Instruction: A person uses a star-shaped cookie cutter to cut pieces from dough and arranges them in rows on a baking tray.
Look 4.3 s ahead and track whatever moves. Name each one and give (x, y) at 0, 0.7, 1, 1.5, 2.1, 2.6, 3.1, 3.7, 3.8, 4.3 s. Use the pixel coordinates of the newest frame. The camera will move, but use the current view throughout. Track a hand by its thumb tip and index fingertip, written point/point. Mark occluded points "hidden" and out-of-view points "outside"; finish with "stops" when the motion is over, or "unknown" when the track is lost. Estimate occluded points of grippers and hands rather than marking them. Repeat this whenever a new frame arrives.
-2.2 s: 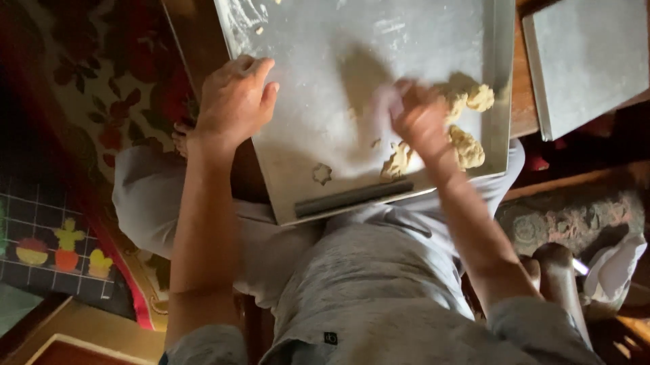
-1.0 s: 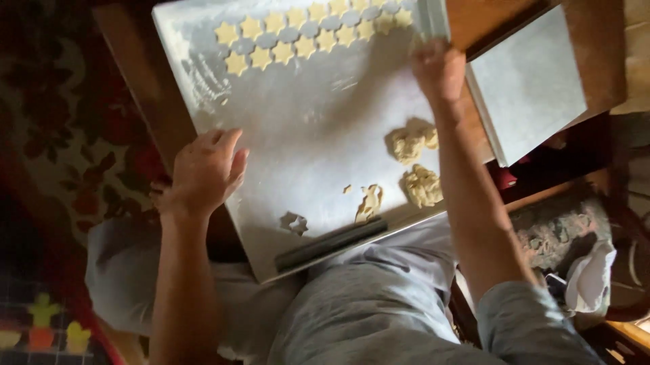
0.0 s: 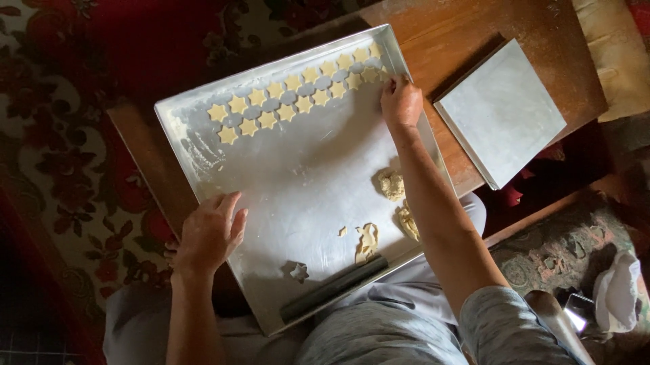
right hand: (391, 83)/(391, 84) (390, 79)/(391, 81) (390, 80)/(391, 79) (375, 86)/(378, 76) (373, 85)/(378, 75) (373, 85)/(378, 76) (384, 85)/(387, 76) (389, 80)/(389, 76) (389, 79)/(388, 76) (388, 75)/(391, 66)

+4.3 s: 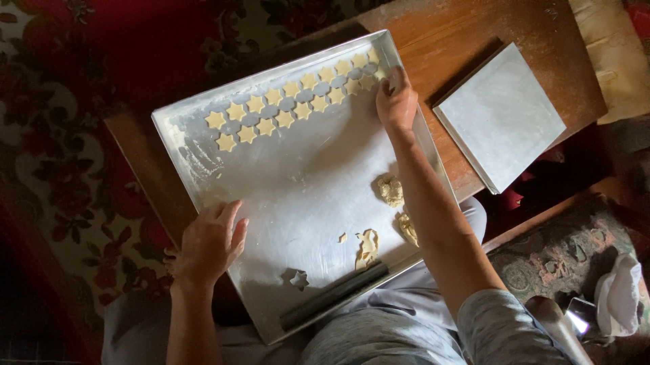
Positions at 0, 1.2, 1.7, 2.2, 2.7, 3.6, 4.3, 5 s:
left hand: (244, 222)/(237, 204) (244, 222)/(239, 203) (245, 222)/(239, 201) (242, 219)/(235, 203) (242, 211)/(236, 199) (376, 94)/(370, 74) (367, 89)/(362, 84) (362, 88)/(363, 83)
right hand: (386, 80)/(389, 70) (381, 78)/(384, 76) (383, 78)/(383, 77) (404, 96)/(415, 86) (415, 129)/(417, 133) (431, 128)/(429, 131) (430, 127)/(432, 138) (430, 127)/(434, 140)

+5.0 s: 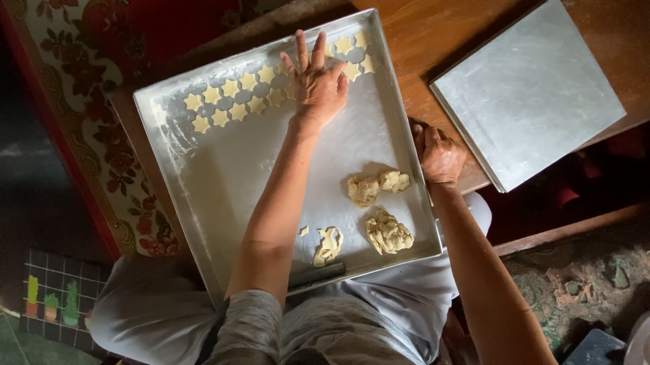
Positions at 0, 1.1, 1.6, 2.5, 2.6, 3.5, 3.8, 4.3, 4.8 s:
left hand: (343, 77)/(346, 72) (322, 84)/(322, 85) (336, 85)/(333, 76) (333, 84)/(326, 80) (333, 84)/(325, 81) (314, 91)/(311, 81) (311, 91)/(311, 83) (311, 90)/(312, 82) (296, 97)/(294, 81)

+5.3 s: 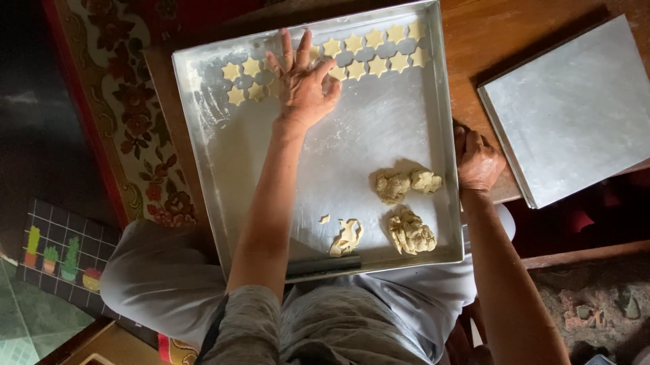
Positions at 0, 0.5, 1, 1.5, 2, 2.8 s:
left hand: (333, 81)/(334, 72) (335, 82)/(326, 82) (332, 81)/(327, 80) (332, 81)/(327, 77) (316, 86)/(314, 77) (310, 87)/(313, 81)

